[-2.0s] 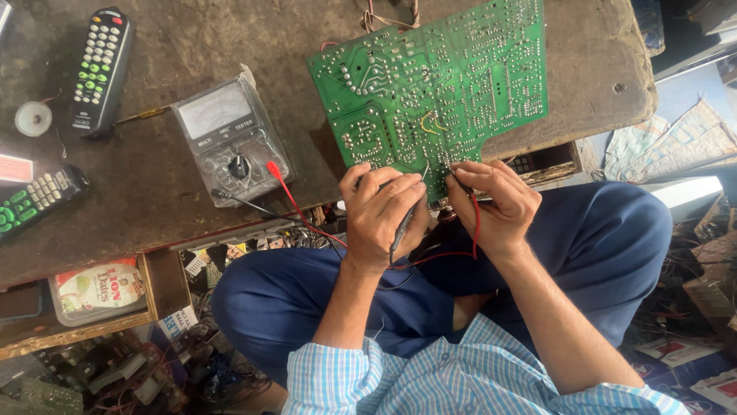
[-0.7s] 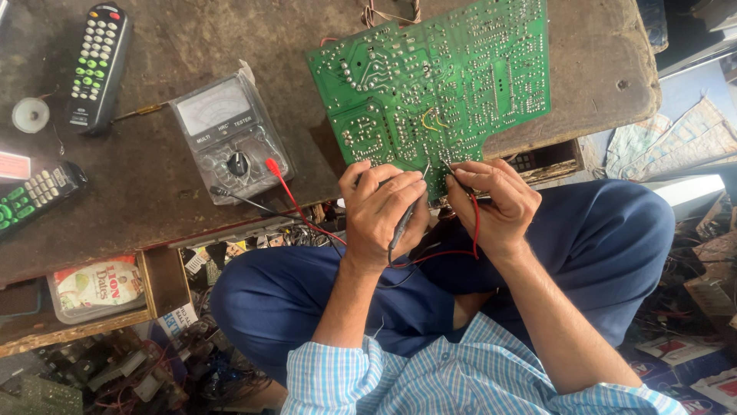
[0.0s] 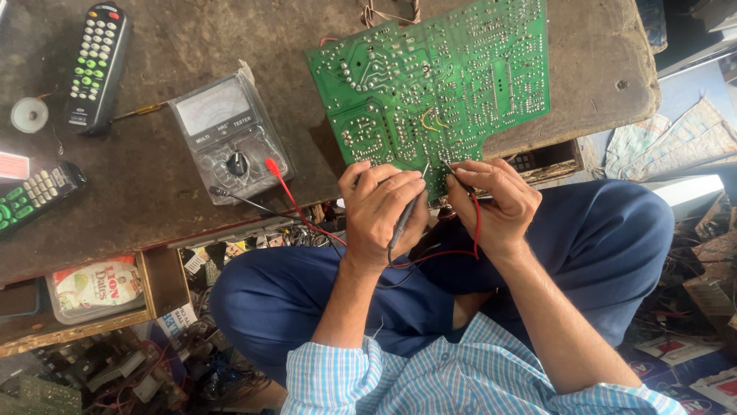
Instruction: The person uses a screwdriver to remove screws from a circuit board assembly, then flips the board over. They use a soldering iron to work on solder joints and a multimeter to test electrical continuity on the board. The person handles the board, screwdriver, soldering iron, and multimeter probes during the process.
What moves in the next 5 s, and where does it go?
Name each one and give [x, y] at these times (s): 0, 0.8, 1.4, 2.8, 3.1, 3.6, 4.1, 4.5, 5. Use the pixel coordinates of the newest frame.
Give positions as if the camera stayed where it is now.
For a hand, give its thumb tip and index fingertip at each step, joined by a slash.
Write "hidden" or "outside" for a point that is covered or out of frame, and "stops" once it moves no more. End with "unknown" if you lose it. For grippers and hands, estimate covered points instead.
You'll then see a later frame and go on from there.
red-wired multimeter probe: [463, 182] [463, 183] [461, 181] [463, 179] [464, 179] [464, 179] [494, 188] [494, 187] [478, 175]
right hand: [448, 176]/[460, 173] [447, 175]/[461, 172] [447, 175]/[460, 173] [448, 171]/[460, 168] [447, 172]/[461, 168] [447, 171]/[461, 168] [476, 179]/[489, 172] [476, 177]/[488, 169] [461, 167]/[473, 160]

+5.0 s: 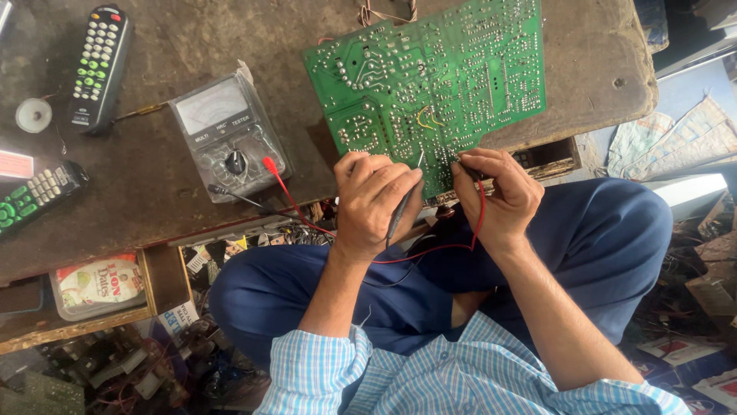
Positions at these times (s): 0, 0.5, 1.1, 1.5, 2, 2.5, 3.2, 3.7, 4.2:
red-wired multimeter probe: [471, 173] [464, 171] [464, 169] [461, 170] [473, 178] [465, 180] [462, 178] [476, 182] [464, 191]
left hand: [418, 180]/[419, 172] [418, 181]/[419, 173] [421, 180]/[421, 169] [422, 181]/[419, 171] [418, 182]/[416, 177] [421, 185]/[418, 179] [422, 184]/[421, 177] [411, 186]/[406, 180] [414, 188]/[410, 182]
right hand: [454, 164]/[466, 157] [448, 162]/[459, 157] [449, 160]/[460, 156] [446, 164]/[458, 158] [456, 168]/[469, 167] [450, 171]/[461, 168] [445, 171]/[456, 165] [455, 169]/[468, 163] [448, 185]/[454, 173]

